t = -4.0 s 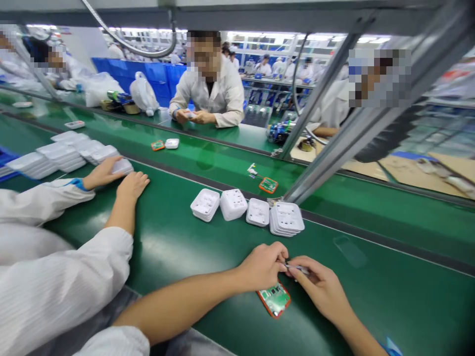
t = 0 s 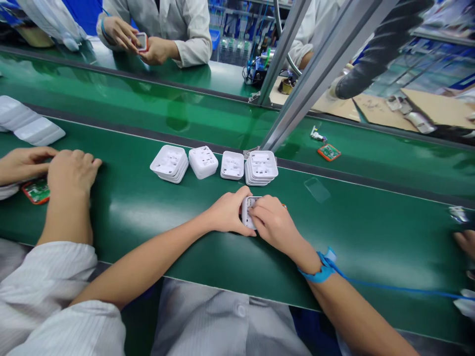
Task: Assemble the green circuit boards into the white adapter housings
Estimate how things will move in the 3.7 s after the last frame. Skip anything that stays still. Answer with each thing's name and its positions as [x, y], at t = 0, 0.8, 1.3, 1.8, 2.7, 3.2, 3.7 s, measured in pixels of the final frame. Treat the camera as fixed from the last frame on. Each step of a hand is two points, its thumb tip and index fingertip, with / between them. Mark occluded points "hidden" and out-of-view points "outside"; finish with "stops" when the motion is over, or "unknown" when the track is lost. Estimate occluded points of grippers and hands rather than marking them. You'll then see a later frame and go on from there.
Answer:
green circuit board in orange frame with wired module: hidden hidden [277, 213] [231, 102] stops
white adapter housing: [252, 213] [253, 214] [260, 212] [339, 140] [224, 111] stops
left hand: [256, 235]/[251, 203] [253, 237]/[250, 203] [251, 235]/[260, 198] [252, 224]/[257, 203] [251, 224]/[252, 212] [249, 216]/[251, 206] [251, 218]/[249, 212]
right hand: [252, 212]/[251, 217] [260, 211]/[262, 211] [263, 218]/[266, 206] [315, 142]/[315, 143] [276, 172]/[278, 164] [250, 180]/[257, 165] [271, 165]/[267, 163]

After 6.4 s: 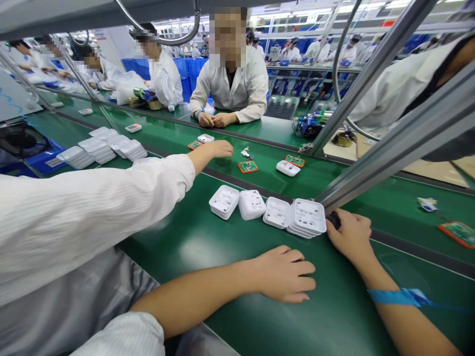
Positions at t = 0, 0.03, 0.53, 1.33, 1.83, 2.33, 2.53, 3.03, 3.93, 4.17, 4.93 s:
green circuit board in orange frame with wired module: [459, 234] [459, 234] [432, 219] [314, 283] [319, 299] [315, 299] [317, 296] [310, 291] [297, 305] [297, 300] [299, 307]
left hand: [308, 295]/[304, 284] [307, 295]/[304, 283] [307, 296]/[305, 281] [301, 260]/[299, 262] [308, 265]/[301, 251] [307, 267]/[305, 263] [310, 264]/[307, 261] [312, 263]/[312, 266] [320, 293]/[316, 285] [317, 282]/[315, 274] [309, 276]/[310, 279]
right hand: [323, 218]/[326, 215] [324, 218]/[326, 214] [431, 213]/[445, 219] [302, 289]/[317, 267] [314, 253]/[310, 242] [320, 260]/[318, 254] [347, 269]/[346, 258] [329, 269]/[323, 249] [350, 282]/[338, 289] [339, 280]/[330, 271] [326, 266]/[322, 271]

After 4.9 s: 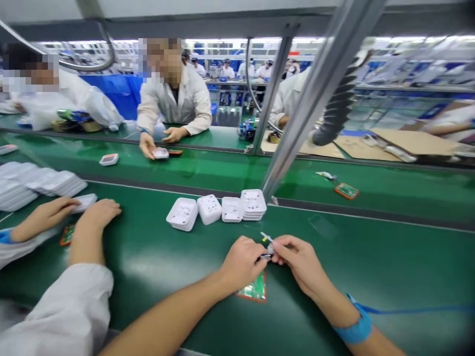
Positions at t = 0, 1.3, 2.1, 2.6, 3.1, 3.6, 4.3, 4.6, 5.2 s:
green circuit board in orange frame with wired module: [254, 287] [273, 274] [318, 280] [311, 261] [314, 253] [316, 245] [316, 249] [314, 244] [284, 261]
white adapter housing: [253, 201] [253, 201] [266, 229] [279, 257] [277, 253] [284, 249] [286, 250] [291, 254] [269, 262]
right hand: [271, 243]/[272, 249] [270, 247]/[263, 251] [287, 256]/[275, 252] [284, 249]/[275, 248] [273, 258]/[270, 256] [275, 253]/[272, 257] [271, 255]/[269, 263] [282, 258]/[279, 256] [273, 253]/[277, 234]

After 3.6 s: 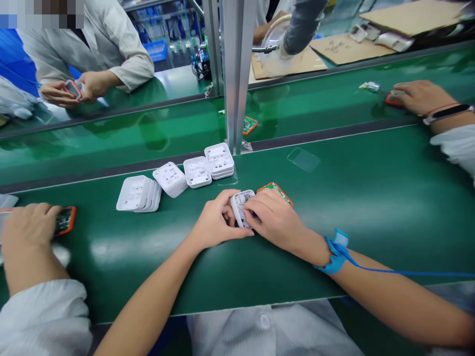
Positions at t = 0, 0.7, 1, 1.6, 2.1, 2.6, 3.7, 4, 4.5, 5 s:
green circuit board in orange frame with wired module: [277, 195] [276, 200] [267, 198] [234, 231] [251, 268] [192, 112] stops
white adapter housing: [243, 209] [239, 214] [242, 219] [217, 236] [220, 234] [211, 114] stops
green circuit board in orange frame with wired module: [396, 99] [396, 99] [396, 99] [396, 99] [396, 99] [396, 99] [277, 184] [260, 197] [228, 255] [209, 251]
left hand: [254, 236]/[243, 196] [252, 236]/[242, 196] [253, 237]/[244, 194] [245, 233]/[245, 192] [246, 228]/[238, 180] [244, 225]/[244, 203] [245, 224]/[242, 214] [234, 205]/[237, 201] [243, 215]/[243, 208] [228, 201]/[232, 194]
right hand: [246, 209]/[246, 214] [242, 212]/[242, 220] [256, 211]/[252, 210] [249, 207]/[250, 187] [257, 207]/[256, 197] [251, 138]/[254, 140] unknown

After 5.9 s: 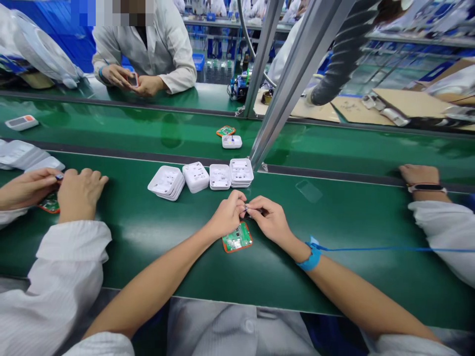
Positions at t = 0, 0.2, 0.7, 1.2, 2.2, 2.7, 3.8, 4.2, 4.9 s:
green circuit board in orange frame with wired module: [237, 237] [239, 250] [264, 254] [262, 246] [267, 237] [268, 233] [281, 227] [293, 237] [288, 251]
white adapter housing: [241, 169] [241, 169] [250, 169] [249, 224] [248, 220] [249, 220] [251, 214] [250, 211] [242, 221]
left hand: [241, 209]/[246, 204] [250, 211]/[251, 200] [251, 190]/[257, 154] [249, 208]/[250, 209] [252, 213]/[254, 211] [250, 210]/[255, 209] [247, 201]/[249, 201] [243, 210]/[250, 208] [233, 217]/[240, 215]
right hand: [247, 210]/[246, 212] [254, 213]/[251, 218] [261, 219]/[256, 213] [258, 218]/[247, 209] [256, 210]/[256, 214] [248, 210]/[256, 204] [263, 210]/[267, 210] [265, 219]/[267, 218] [250, 232]/[245, 220]

